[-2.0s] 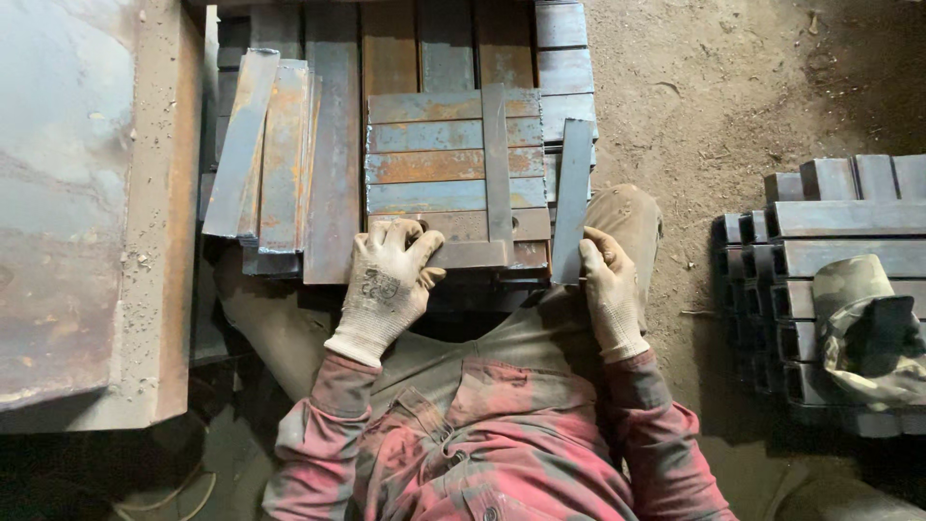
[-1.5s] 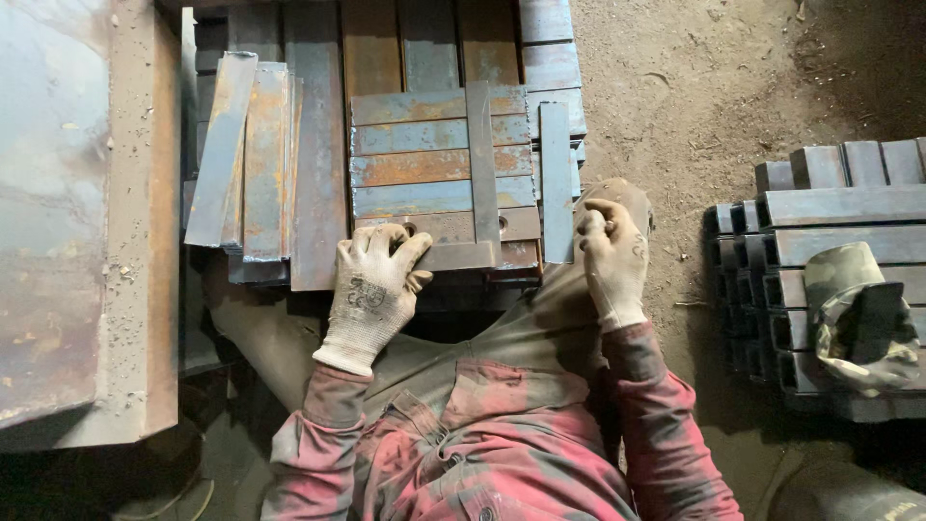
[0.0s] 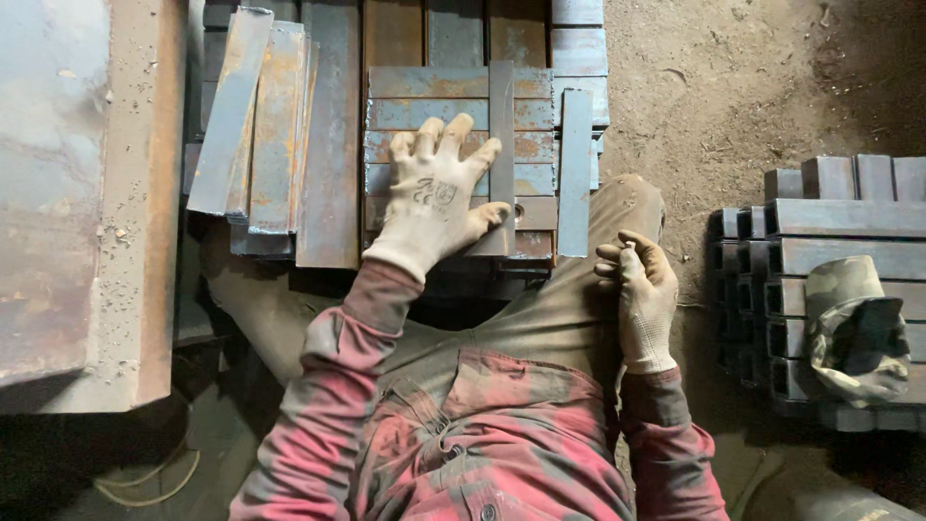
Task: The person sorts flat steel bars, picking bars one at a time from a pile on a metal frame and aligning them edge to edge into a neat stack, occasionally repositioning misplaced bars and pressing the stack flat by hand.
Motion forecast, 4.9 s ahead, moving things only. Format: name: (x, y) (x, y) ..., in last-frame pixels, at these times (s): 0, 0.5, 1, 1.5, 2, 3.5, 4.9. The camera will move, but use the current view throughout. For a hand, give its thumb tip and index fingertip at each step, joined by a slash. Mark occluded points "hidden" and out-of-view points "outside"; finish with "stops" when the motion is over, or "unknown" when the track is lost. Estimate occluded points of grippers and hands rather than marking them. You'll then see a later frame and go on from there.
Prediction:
steel try square: (502, 181) (502, 181) (511, 169) (509, 169) (510, 166) (408, 200) (413, 196)
thin white chalk stick: (627, 245) (584, 165) (531, 67) (525, 101) (534, 96) (528, 245) (505, 203)
left hand: (506, 215)/(496, 148) (514, 215)/(502, 137) (508, 209)/(502, 142) (505, 205)/(503, 144) (505, 200)/(504, 135) (446, 258)/(446, 246) (445, 244)/(448, 268)
right hand: (630, 250)/(623, 236) (623, 183)/(618, 174) (540, 65)/(538, 54) (545, 101)/(527, 93) (553, 104)/(545, 89) (520, 301)/(535, 252) (513, 260)/(505, 215)

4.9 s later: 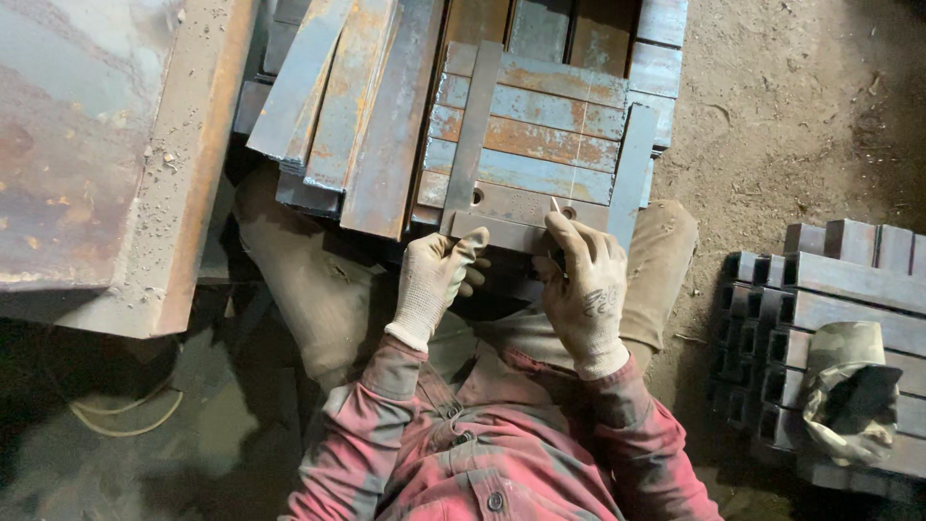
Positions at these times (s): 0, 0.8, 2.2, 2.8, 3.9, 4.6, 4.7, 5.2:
steel try square: (462, 181) (463, 180) (474, 170) (475, 174) (468, 144) (429, 216) (407, 265) (374, 322)
thin white chalk stick: (554, 205) (557, 203) (514, 49) (485, 209) (567, 297) (542, 320) stops
left hand: (483, 234)/(478, 259) (483, 231)/(478, 254) (483, 155)/(482, 109) (475, 146)/(484, 112) (486, 217)/(479, 183) (474, 304)/(482, 268) (468, 351)/(467, 310) (456, 372)/(434, 350)
right hand: (548, 263)/(554, 217) (550, 260)/(559, 209) (516, 52)/(523, 45) (501, 197)/(498, 191) (588, 305)/(577, 290) (562, 327)/(550, 317) stops

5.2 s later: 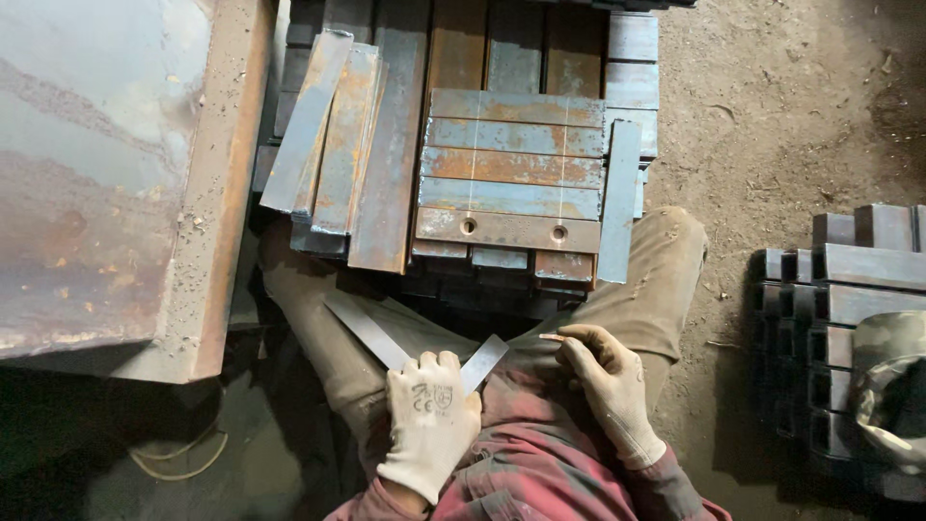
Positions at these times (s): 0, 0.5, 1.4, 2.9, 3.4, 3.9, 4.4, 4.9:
steel try square: (391, 352) (361, 338) (438, 329) stops
thin white chalk stick: (550, 337) (551, 336) (629, 206) hidden hidden hidden hidden hidden
bundle of chalk-marked steel bars: (515, 153) (515, 153) (515, 153) (521, 138) (523, 121) (528, 131) stops
left hand: (473, 394)/(450, 374) (471, 348)/(439, 354) (443, 210)/(401, 182) (463, 162)/(424, 122) (462, 144)/(433, 90) (472, 146)/(454, 74) (462, 153)/(436, 111) (463, 154)/(447, 104)
right hand: (571, 342)/(560, 333) (569, 343)/(560, 332) (632, 220)/(623, 218) (595, 172)/(609, 144) (592, 144)/(620, 104) (588, 148)/(604, 105) (586, 155)/(599, 122) (595, 158)/(615, 126)

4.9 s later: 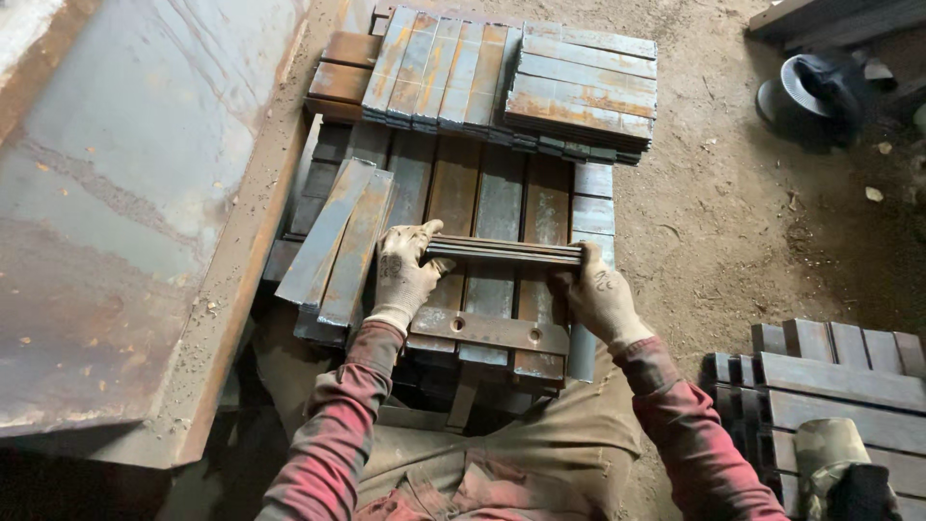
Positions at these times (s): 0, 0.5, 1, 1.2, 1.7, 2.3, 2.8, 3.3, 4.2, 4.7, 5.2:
bundle of chalk-marked steel bars: (505, 252) (505, 255) (516, 264) (501, 257) (477, 280) (502, 302) (467, 239) (395, 30) (462, 33) (463, 32) (453, 25)
left hand: (453, 260)/(443, 221) (456, 261)/(447, 231) (459, 268)/(443, 246) (436, 242)/(424, 226) (478, 239)/(473, 228) (533, 299)/(514, 273) (487, 252)/(460, 231) (408, 40)/(417, 12) (436, 36)/outside (426, 44)/(448, 23) (410, 75)/(406, 39)
right hand: (563, 270)/(578, 246) (565, 268)/(576, 247) (574, 275)/(585, 262) (569, 272)/(563, 270) (507, 353)/(510, 348) (475, 389)/(478, 396) (437, 328)/(444, 318) (483, 227)/(506, 224) (487, 236)/(508, 234) stops

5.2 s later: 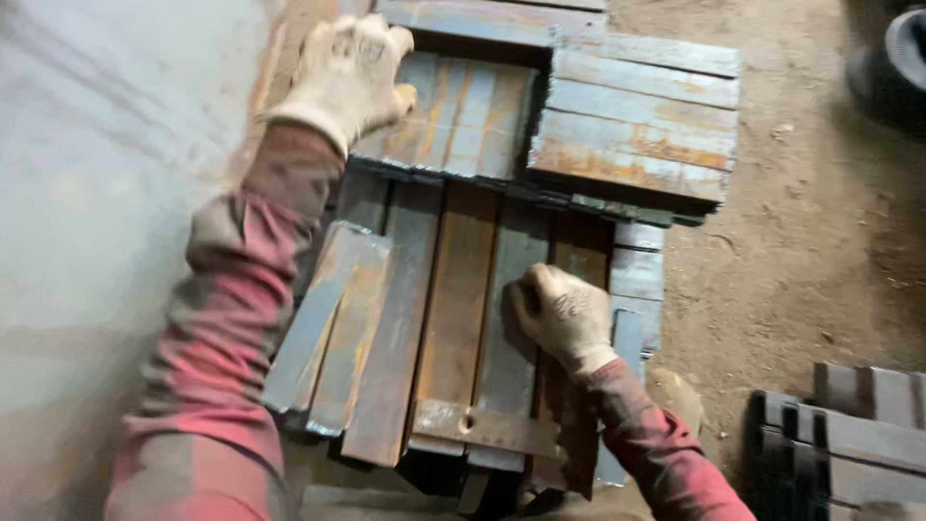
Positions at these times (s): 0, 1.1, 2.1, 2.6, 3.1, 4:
blue steel bar with faint rust: (311, 321) (354, 329) (523, 299) stops
rust-speckled blue steel bar: hidden hidden (527, 331) (522, 334) (521, 364) (510, 383)
left hand: (412, 98)/(406, 52) (354, 376)/(338, 353) (466, 306)/(455, 267) (453, 346)/(443, 310) (427, 362)/(426, 335) (432, 418)/(417, 373)
right hand: (511, 290)/(531, 290) (608, 520)/(610, 517) (610, 409)/(606, 393) (602, 331)/(599, 325) (618, 358)/(616, 359) (602, 421)/(603, 397)

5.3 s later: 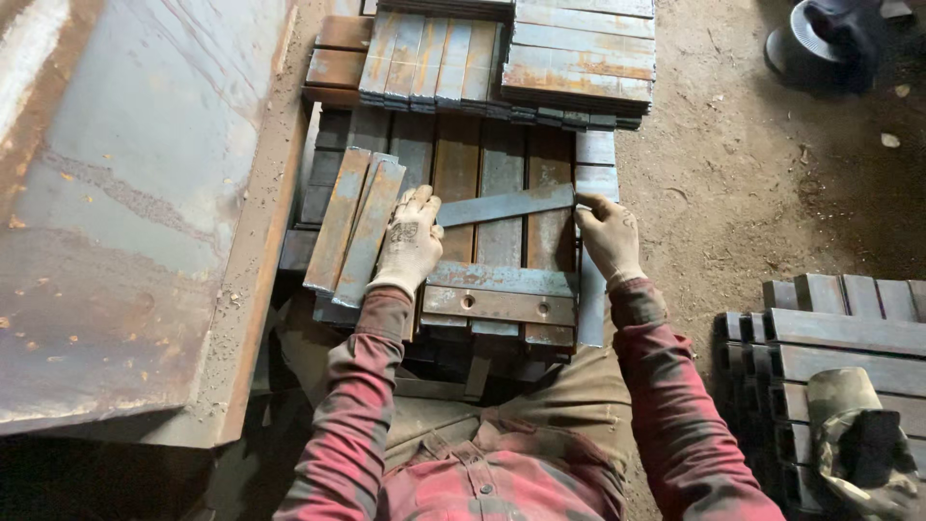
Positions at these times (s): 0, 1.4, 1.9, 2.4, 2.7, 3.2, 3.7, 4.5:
blue steel bar with faint rust: (505, 204) (476, 219) (498, 237) (500, 256) stops
left hand: (439, 218)/(442, 186) (436, 197)/(429, 177) (436, 240)/(431, 212) (439, 295)/(417, 242) (452, 316)/(422, 255) (441, 313)/(422, 261) (440, 312)/(418, 281) (440, 294)/(413, 247)
right hand: (575, 204)/(572, 187) (595, 251)/(590, 240) (578, 255)/(568, 243) (585, 279)/(578, 270) (577, 284)/(573, 264) (573, 321)/(575, 286) (567, 332)/(575, 299) (580, 286)/(579, 266)

